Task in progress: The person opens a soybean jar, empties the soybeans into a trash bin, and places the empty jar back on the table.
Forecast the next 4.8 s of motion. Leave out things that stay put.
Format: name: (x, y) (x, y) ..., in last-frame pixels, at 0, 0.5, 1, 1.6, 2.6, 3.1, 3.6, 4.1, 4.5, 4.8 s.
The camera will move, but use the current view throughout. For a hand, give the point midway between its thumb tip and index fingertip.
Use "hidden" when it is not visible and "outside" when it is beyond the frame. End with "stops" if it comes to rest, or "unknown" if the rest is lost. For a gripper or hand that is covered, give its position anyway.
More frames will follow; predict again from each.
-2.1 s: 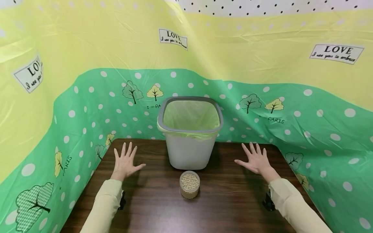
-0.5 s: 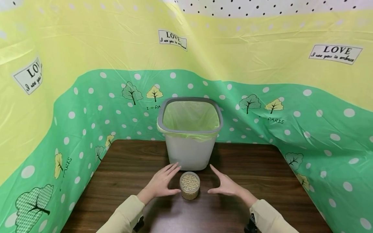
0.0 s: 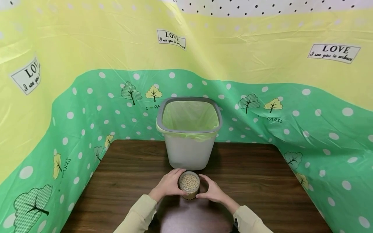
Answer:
clear plastic jar: (189, 187) (189, 187) (189, 184) (195, 173) (196, 172) (194, 172) (194, 169) (195, 171) (196, 173) (195, 168)
round translucent jar lid: (189, 181) (189, 181) (188, 179) (191, 166) (193, 164) (192, 166) (190, 163) (193, 164) stops
bunch of soybeans: (189, 185) (189, 185) (189, 183) (194, 171) (196, 170) (193, 170) (193, 168) (195, 170) (196, 173) (195, 167)
left hand: (192, 183) (194, 183) (193, 181) (193, 168) (197, 164) (195, 167) (193, 164) stops
right hand: (203, 186) (196, 186) (195, 184) (199, 170) (201, 168) (200, 170) (198, 167) (200, 168) (201, 168) (200, 165)

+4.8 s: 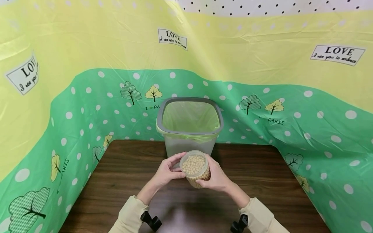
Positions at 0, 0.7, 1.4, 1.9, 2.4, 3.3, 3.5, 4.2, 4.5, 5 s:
clear plastic jar: (196, 171) (197, 173) (197, 174) (199, 176) (198, 167) (198, 172) (196, 173) (198, 171) (202, 168) (209, 168)
round translucent jar lid: (194, 164) (194, 166) (195, 167) (197, 169) (196, 160) (197, 164) (195, 165) (190, 156) (179, 153) (165, 160)
bunch of soybeans: (196, 170) (197, 173) (197, 174) (199, 175) (198, 165) (198, 172) (197, 173) (198, 169) (202, 167) (209, 168)
left hand: (192, 164) (192, 166) (193, 165) (192, 168) (194, 161) (195, 163) (194, 163) (191, 156) (180, 154) (166, 162)
right hand: (201, 168) (201, 171) (203, 171) (204, 173) (204, 165) (204, 168) (203, 169) (204, 167) (208, 166) (215, 167)

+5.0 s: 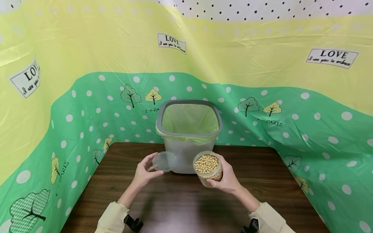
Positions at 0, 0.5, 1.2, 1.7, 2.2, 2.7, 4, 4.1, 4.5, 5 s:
clear plastic jar: (208, 169) (210, 171) (211, 172) (211, 172) (211, 173) (216, 166) (228, 117) (227, 115) (222, 111) (217, 110)
round translucent jar lid: (164, 161) (156, 173) (156, 186) stops
bunch of soybeans: (208, 168) (210, 170) (210, 170) (211, 171) (210, 171) (216, 164) (227, 117) (227, 115) (222, 112) (216, 111)
left hand: (165, 163) (158, 174) (159, 188) (157, 190) (160, 188) (157, 154) (169, 125) (169, 124) unknown
right hand: (214, 167) (217, 169) (217, 170) (217, 171) (217, 171) (223, 164) (234, 117) (234, 114) (230, 111) (225, 110)

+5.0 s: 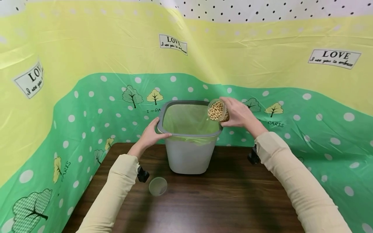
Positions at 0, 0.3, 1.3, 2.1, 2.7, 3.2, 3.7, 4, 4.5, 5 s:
clear plastic jar: (219, 111) (217, 111) (218, 110) (218, 109) (216, 109) (214, 110) (212, 110) (209, 109) (212, 110) (231, 107)
bunch of soybeans: (217, 112) (214, 114) (214, 115) (214, 115) (212, 117) (208, 122) hidden hidden hidden hidden
right hand: (226, 111) (224, 111) (225, 111) (225, 112) (222, 111) (219, 110) (216, 111) (215, 109) (219, 110) (238, 107)

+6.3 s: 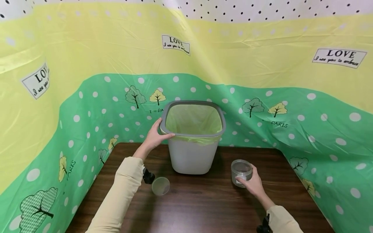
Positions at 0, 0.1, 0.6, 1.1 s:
clear plastic jar: (241, 173) (240, 175) (239, 178) (240, 181)
right hand: (250, 171) (248, 172) (247, 177) (248, 182)

